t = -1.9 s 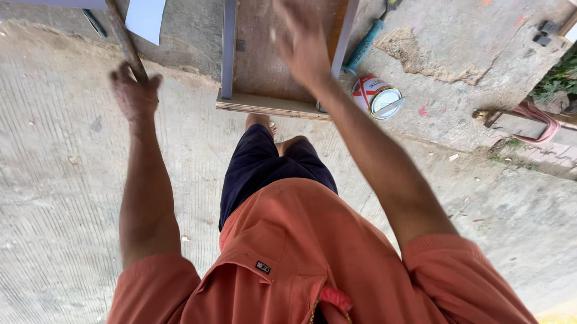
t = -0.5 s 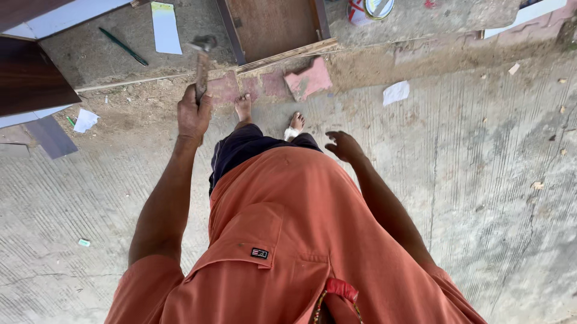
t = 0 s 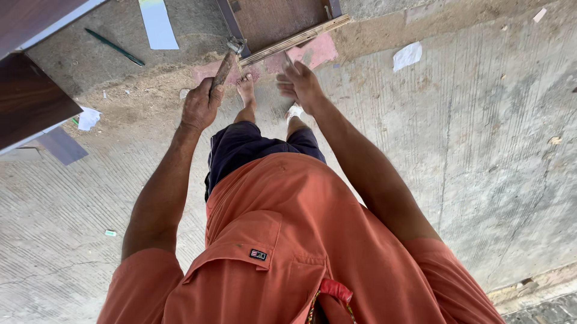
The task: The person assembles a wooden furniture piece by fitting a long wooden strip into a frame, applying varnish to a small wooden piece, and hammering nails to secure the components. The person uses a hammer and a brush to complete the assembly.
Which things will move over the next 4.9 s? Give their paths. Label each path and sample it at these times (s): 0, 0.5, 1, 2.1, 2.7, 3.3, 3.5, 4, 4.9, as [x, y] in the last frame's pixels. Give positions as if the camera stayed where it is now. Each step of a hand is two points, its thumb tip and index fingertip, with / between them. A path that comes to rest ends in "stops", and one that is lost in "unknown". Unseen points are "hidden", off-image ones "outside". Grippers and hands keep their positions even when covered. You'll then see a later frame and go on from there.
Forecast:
wooden-handled hammer: [223, 72] [222, 76] [208, 41] outside outside [216, 54] [218, 71] [225, 79] [200, 7]
left hand: [226, 79]/[222, 78] [225, 84]/[219, 74] [215, 49]/[214, 49] outside outside [219, 61]/[211, 61] [222, 79]/[214, 77] [227, 86]/[218, 84] [209, 6]/[210, 22]
right hand: [280, 57]/[287, 56] [268, 33]/[273, 44] [270, 35]/[274, 43] [266, 32]/[272, 38] [267, 34]/[274, 42] [268, 39]/[273, 46] [269, 39]/[272, 45] [269, 39]/[269, 47] [266, 35]/[268, 45]

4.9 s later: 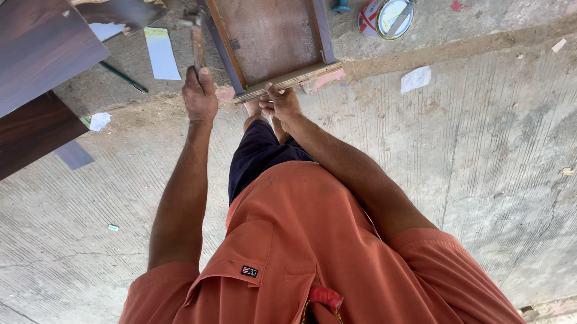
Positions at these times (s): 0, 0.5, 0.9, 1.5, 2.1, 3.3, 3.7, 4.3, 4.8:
wooden-handled hammer: [197, 50] [192, 12] [267, 38] [300, 62] outside outside outside [212, 51] [195, 73]
left hand: [205, 51]/[208, 61] outside/[204, 14] [267, 41]/[262, 42] [303, 69]/[288, 61] outside/[282, 6] outside outside [229, 64]/[224, 71] [213, 74]/[210, 76]
right hand: [261, 74]/[264, 80] [260, 71]/[263, 79] [294, 62]/[304, 67] [310, 62]/[321, 56] [304, 72]/[336, 35] [303, 73]/[332, 40] [302, 74]/[331, 41] [312, 61]/[333, 28] [336, 40]/[342, 17]

